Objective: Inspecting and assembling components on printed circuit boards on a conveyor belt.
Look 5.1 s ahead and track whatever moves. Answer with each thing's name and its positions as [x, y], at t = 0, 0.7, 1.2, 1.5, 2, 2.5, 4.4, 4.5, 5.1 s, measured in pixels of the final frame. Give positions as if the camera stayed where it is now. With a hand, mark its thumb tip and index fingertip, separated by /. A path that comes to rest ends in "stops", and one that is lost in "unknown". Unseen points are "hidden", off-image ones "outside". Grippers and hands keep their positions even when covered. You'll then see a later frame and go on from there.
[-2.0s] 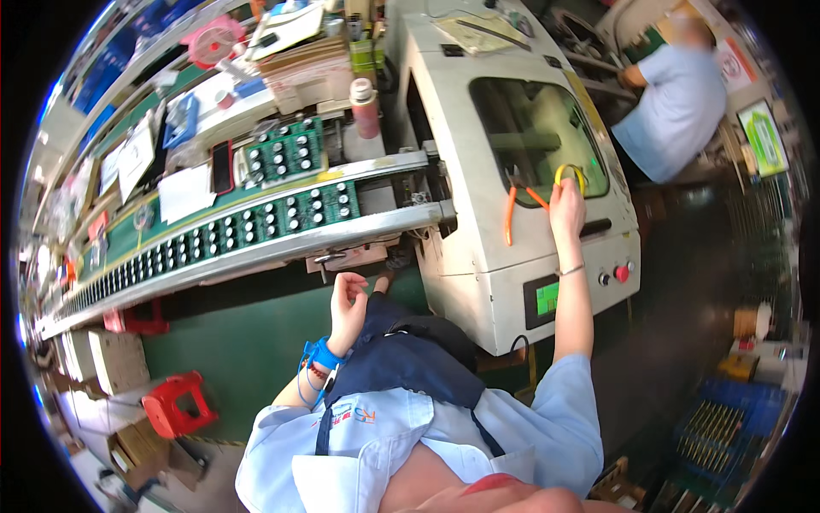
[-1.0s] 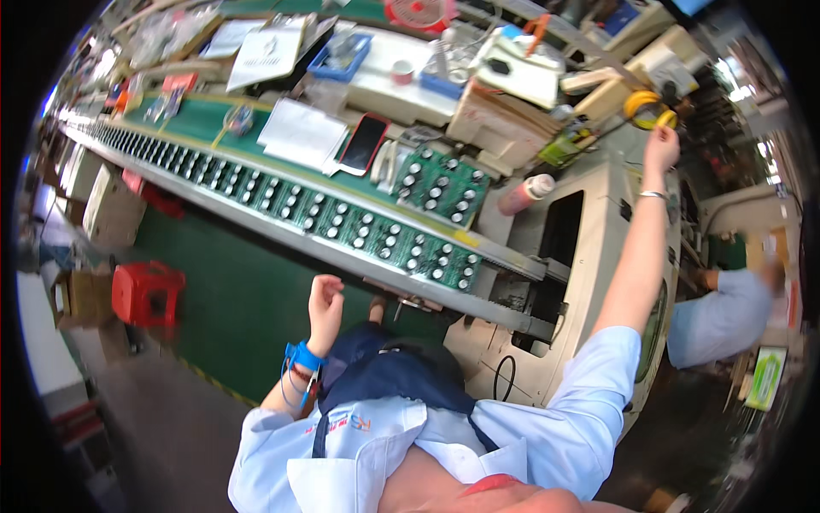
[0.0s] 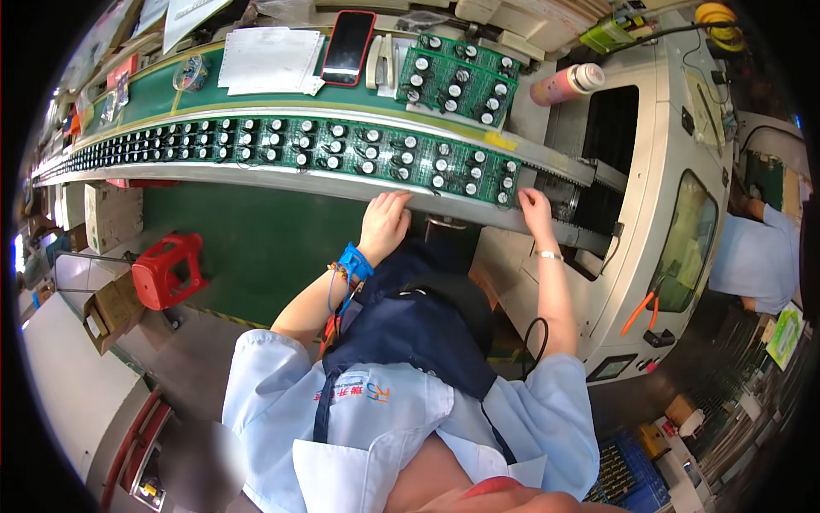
green circuit board with capacitors: [475, 173] [475, 173] [475, 173] [475, 173] [473, 172] [494, 176] [487, 172] [485, 172] [496, 179]
green circuit board with capacitors: [388, 154] [388, 154] [388, 154] [388, 154] [388, 154] [388, 154] [388, 154] [388, 154] [352, 148]
left hand: [404, 213]/[409, 196] [416, 239]/[410, 237] [429, 236]/[419, 239] [429, 242]/[418, 244] [470, 232]/[469, 220] [489, 227]/[487, 221] [351, 112]/[346, 100] [340, 96]/[333, 85] [328, 98]/[329, 86]
right hand: [520, 193]/[520, 190] [412, 233]/[410, 234] [404, 234]/[403, 237] [437, 247]/[434, 249] [508, 187]/[509, 186] [524, 195]/[528, 193] [493, 173]/[490, 159] [489, 173]/[485, 160] [386, 151]/[383, 141]

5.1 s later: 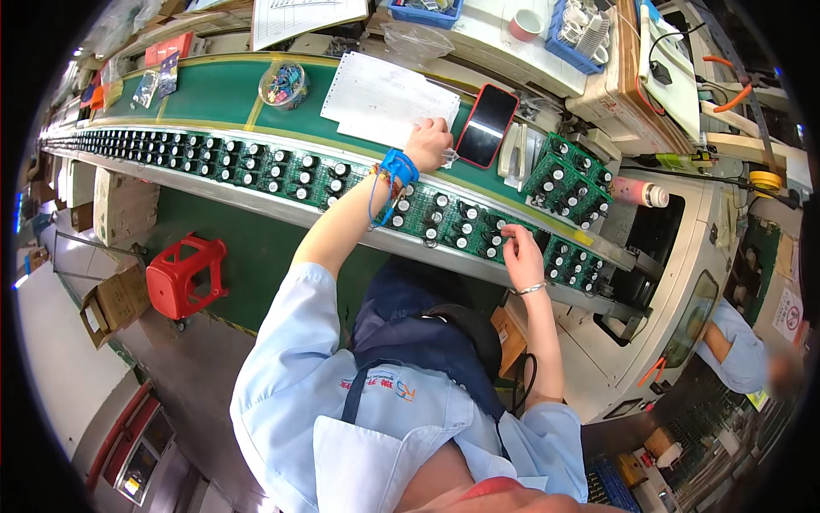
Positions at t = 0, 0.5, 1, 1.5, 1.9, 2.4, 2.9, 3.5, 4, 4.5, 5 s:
orange-handled pliers: [656, 368] [656, 368] [656, 368] [656, 368] [656, 368] [656, 368] [656, 368] [695, 314] hidden [757, 154] [758, 159]
small silver blister pack: [447, 155] [429, 120] [339, 102] [333, 107] [324, 115] stops
round clear tub of small parts: [283, 85] [283, 85] [283, 85] [283, 85] [299, 83] [254, 87] [265, 91] stops
green circuit board with capacitors: [480, 232] [481, 229] [473, 231] [481, 232] [499, 239] stops
left hand: [442, 160]/[447, 148] [429, 127]/[433, 113] [344, 106]/[338, 103] [336, 113]/[332, 113] [286, 104]/[282, 108] [247, 94]/[256, 95] [308, 100]/[305, 91] [386, 191]/[382, 173] [322, 268]/[314, 254] [368, 249]/[361, 233] [498, 273]/[501, 262]
right hand: [510, 241]/[508, 231] [502, 232]/[499, 221] [496, 223]/[492, 213] [491, 225]/[487, 218] [496, 240]/[494, 232] [511, 267]/[515, 254] [646, 327]/[652, 321] [683, 328]/[683, 326] [758, 119]/[755, 119] [733, 160]/[740, 153] [549, 319]/[550, 310]

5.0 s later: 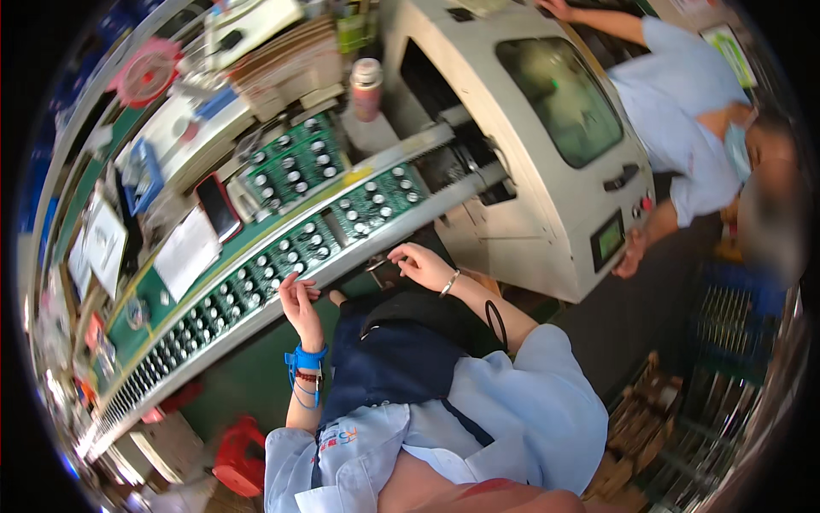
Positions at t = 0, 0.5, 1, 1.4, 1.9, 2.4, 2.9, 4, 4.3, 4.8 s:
left hand: [299, 282]/[297, 272] [342, 265]/[341, 254] [352, 262]/[350, 251] [341, 274]/[340, 264] [347, 287]/[343, 278] [378, 247]/[368, 227] [381, 242]/[373, 224] [366, 242]/[361, 229] [258, 264]/[251, 258] [223, 289]/[217, 281]
right hand: [403, 263]/[394, 256] [468, 270]/[464, 265] [568, 259]/[564, 255] [462, 263]/[458, 257] [398, 265]/[394, 265] [407, 249]/[401, 249] [408, 231]/[406, 228] [379, 228]/[375, 219] [393, 240]/[389, 233] [358, 279]/[355, 274]

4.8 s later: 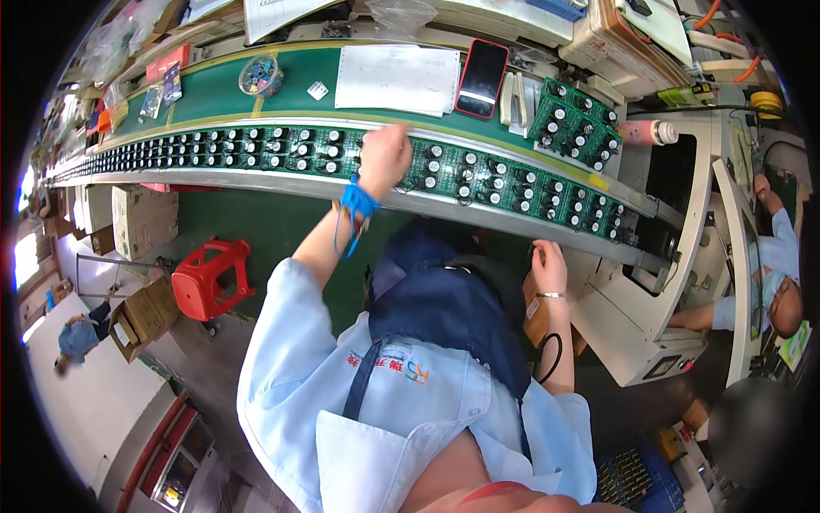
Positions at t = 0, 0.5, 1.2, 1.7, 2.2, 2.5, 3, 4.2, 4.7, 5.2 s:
green circuit board with capacitors: [529, 192] [529, 192] [529, 192] [529, 192] [529, 192] [529, 192] [529, 192] [529, 192] [536, 193] [547, 194]
left hand: [409, 146]/[408, 133] [430, 215]/[427, 206] [450, 222]/[454, 209] [465, 211]/[468, 198] [469, 208]/[471, 197] [435, 182]/[438, 167] [444, 177]/[444, 163] [507, 241]/[513, 231] [510, 235]/[511, 220] [522, 233]/[522, 212]
right hand: [536, 250]/[536, 243] [474, 222]/[471, 214] [486, 220]/[487, 217] [498, 207]/[500, 204] [499, 192]/[500, 185] [497, 185]/[497, 180] [477, 179]/[474, 163] [555, 235]/[556, 229] [569, 254]/[569, 248] [571, 266]/[571, 261]

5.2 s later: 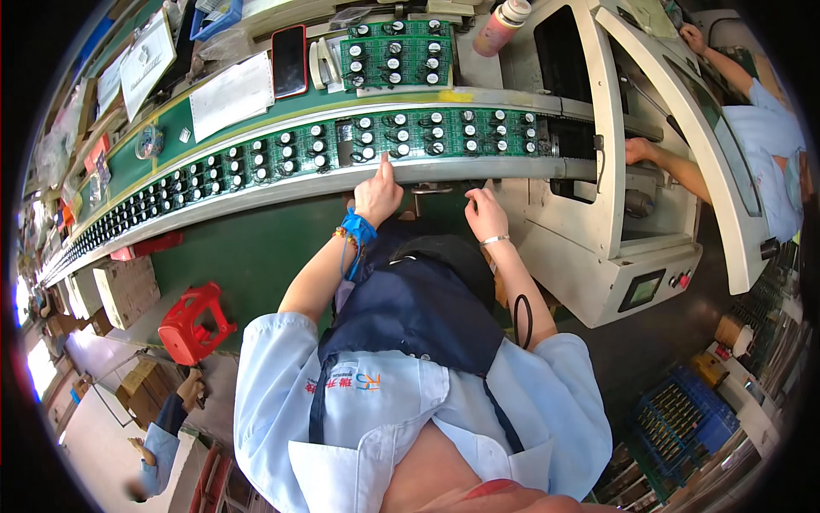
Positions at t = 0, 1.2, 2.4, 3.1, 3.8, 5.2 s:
green circuit board with capacitors: [498, 132] [520, 134] hidden hidden hidden hidden
green circuit board with capacitors: [401, 135] [407, 134] [491, 134] stops
left hand: [396, 185]/[388, 164] [401, 181]/[394, 156] [479, 196]/[480, 183] [392, 205]/[394, 197] [367, 185]/[359, 178] [321, 189]/[315, 182]
right hand: [470, 202]/[469, 197] [473, 167]/[479, 151] [518, 194]/[520, 185] [485, 168]/[484, 147] [407, 174]/[395, 157] [347, 164]/[334, 148]

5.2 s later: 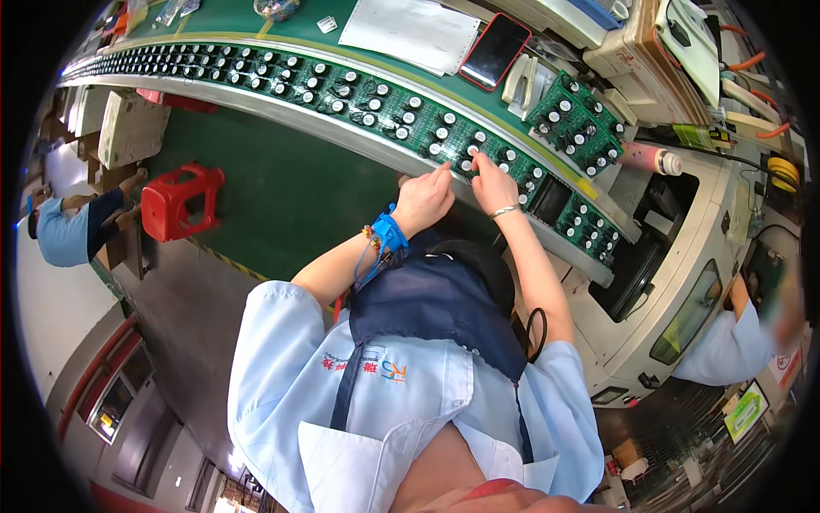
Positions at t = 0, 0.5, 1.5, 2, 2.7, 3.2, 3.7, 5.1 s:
left hand: [449, 186]/[447, 177] [443, 184]/[441, 175] [421, 168]/[416, 159] [427, 162]/[425, 149] [409, 171]/[405, 159] [398, 163]/[392, 154] [400, 165]/[396, 156] [383, 141]/[382, 127]
right hand: [478, 177]/[475, 155] [458, 164]/[452, 142] [458, 136]/[453, 120] [435, 129]/[434, 113] [441, 177]/[438, 169] [409, 148]/[410, 146] [422, 130]/[420, 124] [428, 155]/[420, 142]

